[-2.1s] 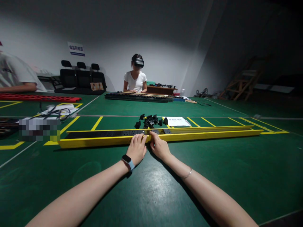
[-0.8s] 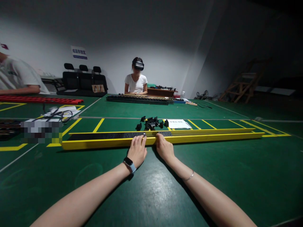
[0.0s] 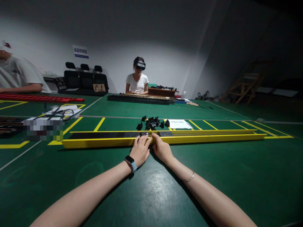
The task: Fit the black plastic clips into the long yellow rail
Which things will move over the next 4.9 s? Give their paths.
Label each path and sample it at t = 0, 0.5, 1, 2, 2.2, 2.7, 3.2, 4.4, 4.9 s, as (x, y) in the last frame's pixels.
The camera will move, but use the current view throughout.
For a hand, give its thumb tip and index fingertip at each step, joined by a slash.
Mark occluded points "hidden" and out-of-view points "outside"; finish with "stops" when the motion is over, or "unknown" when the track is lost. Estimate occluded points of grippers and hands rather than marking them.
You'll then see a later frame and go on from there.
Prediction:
long yellow rail: (163, 138) (163, 138) (163, 138) (163, 138) (163, 138) (162, 138) (168, 138) (179, 137) (178, 137)
left hand: (149, 149)/(152, 138) (145, 145)/(147, 135) (149, 148)/(152, 137) (148, 147)/(152, 144) (148, 147)/(152, 143) (148, 148)/(152, 146) (147, 148)/(150, 146) (144, 146)/(146, 135) (145, 147)/(148, 136)
right hand: (157, 145)/(153, 134) (157, 145)/(153, 133) (155, 145)/(151, 134) (154, 146)/(150, 135) (154, 146)/(151, 135) (152, 143)/(149, 136) (147, 139)/(147, 140) (164, 136)/(166, 139) (164, 138)/(162, 134)

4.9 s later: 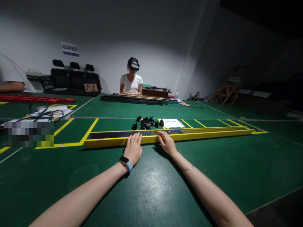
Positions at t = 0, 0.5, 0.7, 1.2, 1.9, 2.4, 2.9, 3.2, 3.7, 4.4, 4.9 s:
left hand: (141, 146)/(143, 135) (143, 148)/(147, 137) (143, 148)/(147, 138) (144, 148)/(148, 140) (144, 148)/(148, 140) (144, 148)/(148, 140) (144, 148)/(148, 142) (144, 147)/(146, 143) (144, 148)/(146, 145) (144, 149)/(145, 149) (145, 150)/(146, 148)
right hand: (158, 137)/(157, 133) (152, 140)/(150, 134) (152, 141)/(150, 133) (151, 141)/(151, 135) (156, 140)/(154, 134) (158, 139)/(156, 134) (154, 142)/(150, 133) (147, 143)/(142, 134) (148, 142)/(143, 134) (148, 144)/(143, 135) (149, 142)/(147, 133)

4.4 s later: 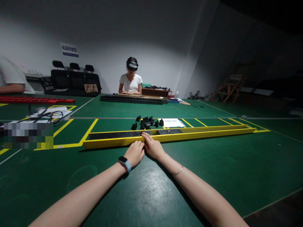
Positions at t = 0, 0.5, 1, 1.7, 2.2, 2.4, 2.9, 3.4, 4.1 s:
right hand: (147, 144)/(142, 135) (148, 142)/(146, 133) (150, 141)/(149, 133) (144, 147)/(138, 135) (144, 145)/(139, 134) (144, 145)/(139, 134) (145, 144)/(141, 134) (145, 145)/(138, 134) (145, 141)/(141, 134)

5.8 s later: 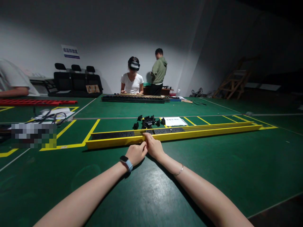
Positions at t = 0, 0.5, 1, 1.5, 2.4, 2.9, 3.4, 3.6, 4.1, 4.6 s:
long yellow rail: (175, 134) (176, 134) (181, 134) (190, 133) stops
right hand: (147, 142)/(144, 134) (144, 140)/(143, 134) (148, 137)/(148, 136) (156, 136)/(155, 135) (148, 140)/(142, 133) (150, 138)/(145, 133) (149, 140)/(143, 132) (149, 139)/(143, 132) (152, 141)/(146, 132) (151, 142)/(145, 134)

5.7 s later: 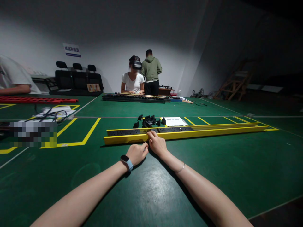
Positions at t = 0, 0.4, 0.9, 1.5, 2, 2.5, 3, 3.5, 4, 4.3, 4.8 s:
left hand: (147, 148)/(147, 148) (143, 144)/(143, 136) (141, 145)/(140, 136) (141, 144)/(139, 135) (143, 144)/(143, 136) (144, 145)/(145, 137) (144, 145)/(144, 138) stops
right hand: (151, 140)/(147, 134) (151, 140)/(148, 133) (151, 140)/(148, 132) (151, 140)/(147, 132) (150, 140)/(146, 131) (148, 142)/(143, 132) (150, 140)/(145, 131) (147, 142)/(141, 132) stops

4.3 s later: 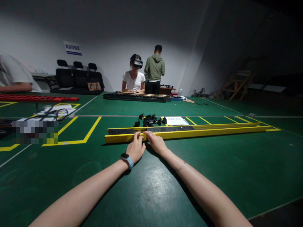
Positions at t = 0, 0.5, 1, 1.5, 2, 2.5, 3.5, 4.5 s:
long yellow rail: (190, 132) (191, 132) (200, 131) stops
left hand: (144, 143)/(144, 139) (144, 144)/(144, 139) (144, 144)/(144, 139) (144, 145)/(146, 139) (144, 144)/(145, 138) (145, 145)/(145, 139) (141, 142)/(137, 137) (141, 141)/(139, 135)
right hand: (148, 137)/(144, 132) (151, 139)/(143, 133) (160, 137)/(154, 133) (149, 143)/(144, 132) (150, 140)/(145, 131) stops

